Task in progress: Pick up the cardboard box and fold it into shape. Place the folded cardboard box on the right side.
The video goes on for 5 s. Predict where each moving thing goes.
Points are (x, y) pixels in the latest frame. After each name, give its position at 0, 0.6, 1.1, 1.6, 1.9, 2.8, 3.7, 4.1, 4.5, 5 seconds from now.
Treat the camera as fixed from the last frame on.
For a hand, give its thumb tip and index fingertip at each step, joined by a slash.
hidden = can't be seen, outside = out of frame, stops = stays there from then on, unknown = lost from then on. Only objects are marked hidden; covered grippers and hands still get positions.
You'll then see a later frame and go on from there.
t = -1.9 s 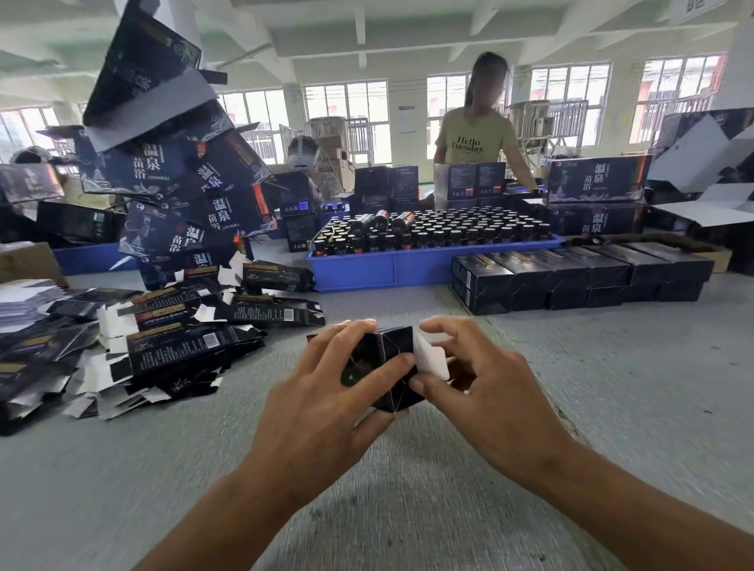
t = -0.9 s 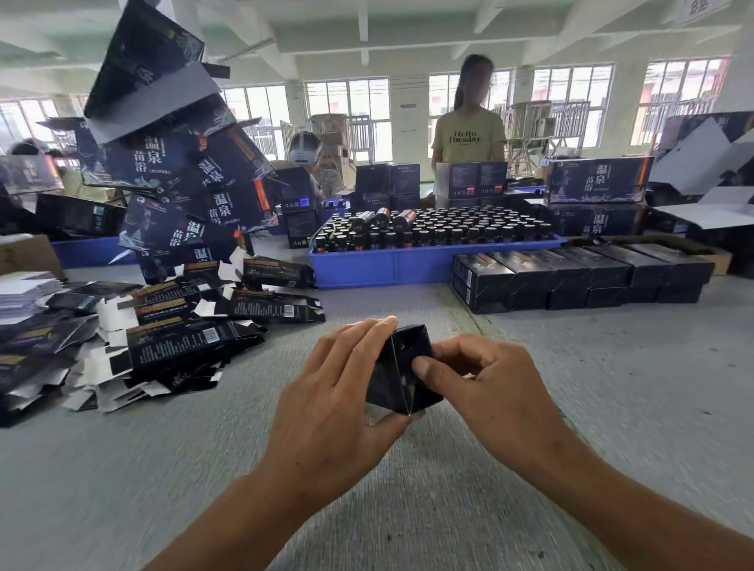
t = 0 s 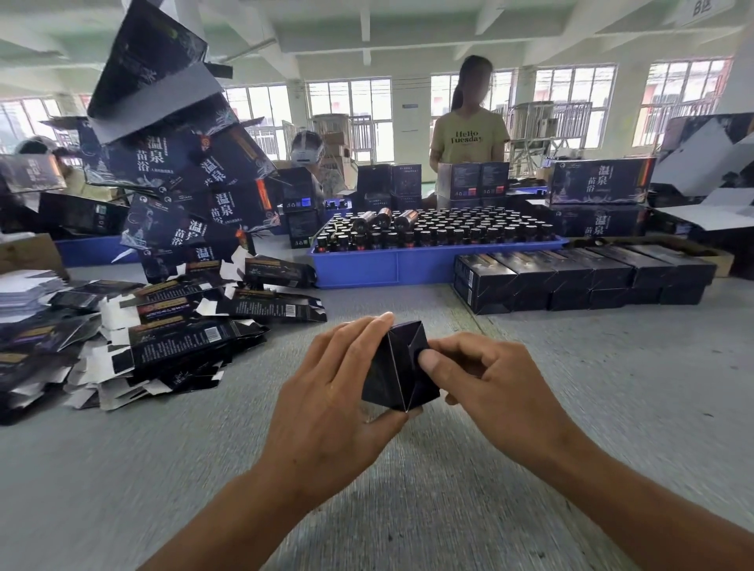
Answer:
black printed cardboard box: (386, 366) (408, 322) (397, 383) (402, 394) (403, 395) (405, 396) (384, 361) (436, 317) (435, 290) (449, 295)
left hand: (413, 410)/(385, 312) (383, 368)/(362, 293) (383, 367)/(360, 302) (368, 341)/(381, 328) (367, 345)/(380, 334) (369, 347)/(383, 318) (359, 352)/(329, 293) (382, 383)/(375, 340) (374, 378)/(371, 346) (369, 391)/(367, 354)
right hand: (424, 357)/(411, 348) (433, 379)/(431, 332) (429, 345)/(435, 304) (441, 340)/(416, 313) (432, 344)/(434, 329) (440, 340)/(427, 332) (376, 421)/(386, 364) (432, 326)/(436, 328) (445, 304)/(442, 299) (387, 359)/(380, 342)

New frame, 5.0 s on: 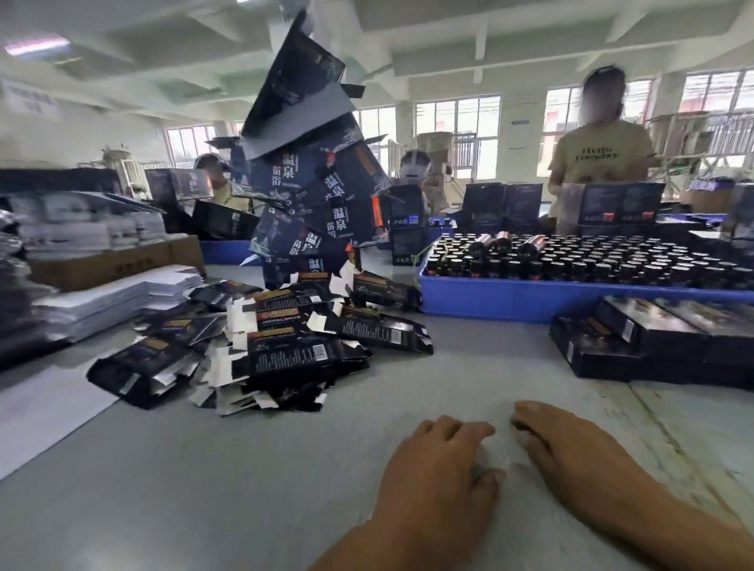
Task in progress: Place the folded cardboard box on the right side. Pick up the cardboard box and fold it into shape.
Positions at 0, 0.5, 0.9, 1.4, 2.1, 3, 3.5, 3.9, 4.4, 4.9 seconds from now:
black printed cardboard box: (377, 330) (386, 330) (419, 341) (512, 433) (555, 486) (587, 488) (599, 491) (579, 482) (619, 487) (656, 519)
left hand: (498, 466)/(495, 415) (389, 349)/(402, 306) (421, 360)/(436, 329) (502, 471)/(527, 437) (569, 544)/(520, 413) (590, 550)/(587, 431) (552, 533)/(589, 469) (542, 529)/(583, 450) (580, 530)/(610, 458) (647, 567)/(600, 387)
right hand: (516, 423)/(505, 397) (519, 416)/(500, 391) (529, 423)/(506, 421) (580, 417)/(561, 420) (653, 461)/(653, 461) (628, 487)/(645, 433) (650, 496)/(654, 427) (628, 536)/(596, 436) (636, 510)/(656, 431) (656, 485)/(664, 471)

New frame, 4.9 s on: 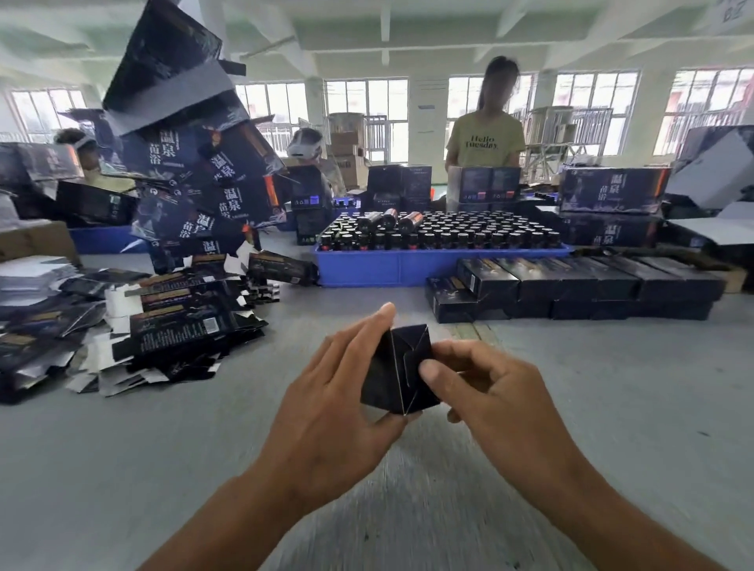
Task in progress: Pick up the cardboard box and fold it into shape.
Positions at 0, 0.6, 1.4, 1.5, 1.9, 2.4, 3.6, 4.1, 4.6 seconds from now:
black printed cardboard box: (389, 370) (389, 372) (385, 375) (387, 379) (400, 403) (405, 411) (405, 410) (408, 405) (365, 380)
left hand: (422, 419)/(391, 307) (419, 421)/(390, 322) (343, 340)/(323, 298) (345, 343)/(322, 296) (369, 368)/(370, 326) (364, 364)/(379, 349) (364, 353)/(343, 327) (370, 367)/(376, 338) (328, 343)/(323, 327)
right hand: (423, 365)/(423, 353) (418, 368)/(415, 362) (404, 441)/(406, 387) (386, 428)/(400, 386) (434, 360)/(432, 317) (437, 356)/(413, 339) (440, 354)/(428, 333) (435, 359)/(427, 348) (354, 474)/(362, 376)

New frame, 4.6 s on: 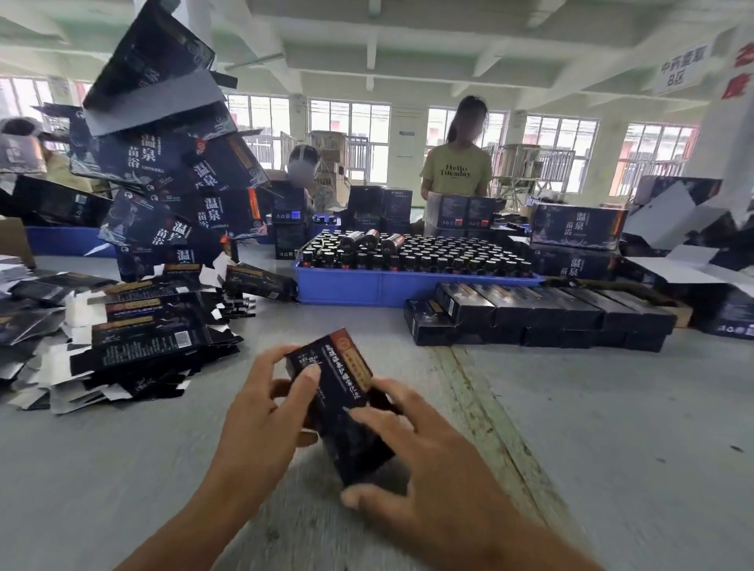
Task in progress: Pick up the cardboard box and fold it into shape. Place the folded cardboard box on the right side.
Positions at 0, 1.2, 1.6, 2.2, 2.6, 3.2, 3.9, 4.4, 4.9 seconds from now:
black printed cardboard box: (344, 403) (431, 306) stops
black printed cardboard box: (259, 283) (259, 283) (259, 283) (262, 282) (266, 281) (288, 251) (421, 398) (391, 400) (387, 405)
left hand: (312, 364)/(308, 348) (346, 411)/(341, 379) (291, 323)/(294, 296) (259, 297)/(274, 263) (256, 288)/(268, 277) (272, 290)/(272, 272) (379, 447)/(398, 406) (420, 472)/(374, 344) (419, 471)/(381, 357)
right hand: (336, 503)/(347, 399) (357, 383)/(367, 372) (351, 385)/(347, 364) (357, 359)/(340, 359) (345, 390)/(348, 399) (357, 384)/(362, 376) (461, 340)/(438, 367) (452, 368)/(415, 385) (442, 402)/(456, 380)

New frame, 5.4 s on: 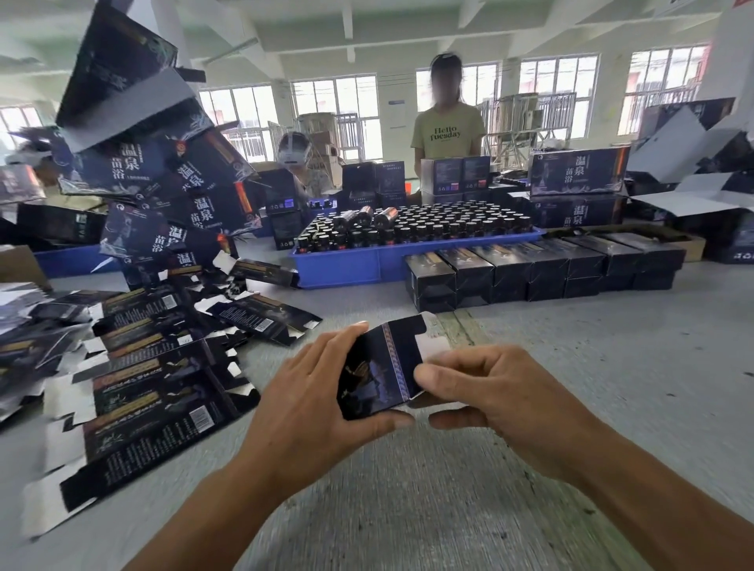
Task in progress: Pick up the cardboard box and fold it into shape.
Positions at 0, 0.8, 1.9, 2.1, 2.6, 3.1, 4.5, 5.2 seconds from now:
black printed cardboard box: (372, 371) (368, 366) (376, 363) (373, 369) (359, 363) (372, 366) (389, 377) (387, 378)
left hand: (415, 428)/(367, 319) (402, 415)/(387, 311) (396, 411)/(395, 345) (393, 417)/(394, 347) (376, 405)/(381, 332) (391, 415)/(399, 347) (406, 421)/(394, 324) (405, 412)/(402, 319)
right hand: (423, 369)/(407, 378) (430, 342)/(403, 363) (425, 362)/(438, 297) (422, 371)/(409, 313) (395, 413)/(395, 326) (410, 381)/(412, 344) (418, 367)/(416, 368) (408, 365)/(415, 323)

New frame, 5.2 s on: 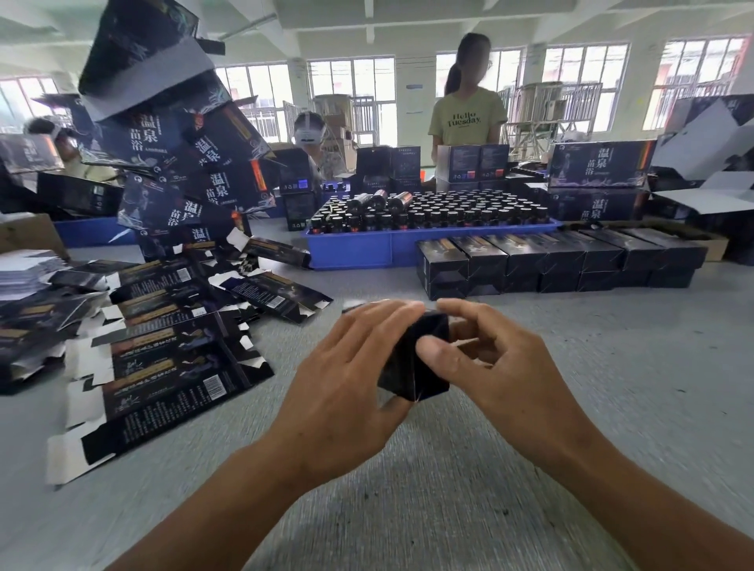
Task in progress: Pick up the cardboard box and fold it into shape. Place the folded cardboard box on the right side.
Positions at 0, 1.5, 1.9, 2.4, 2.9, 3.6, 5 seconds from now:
black printed cardboard box: (403, 353) (412, 378) (411, 380) (412, 382) (378, 349) (383, 292) hidden
black printed cardboard box: (277, 295) (277, 295) (277, 295) (277, 295) (277, 295) (277, 295) (299, 278)
left hand: (417, 390)/(419, 299) (389, 340)/(391, 315) (382, 331)/(393, 316) (383, 332)/(397, 308) (362, 330)/(345, 292) (355, 345)/(362, 350) (343, 343)/(352, 331)
right hand: (424, 343)/(431, 304) (458, 332)/(451, 310) (459, 321)/(442, 294) (456, 328)/(439, 314) (383, 409)/(386, 323) (378, 306)/(383, 300) (345, 269)/(345, 260)

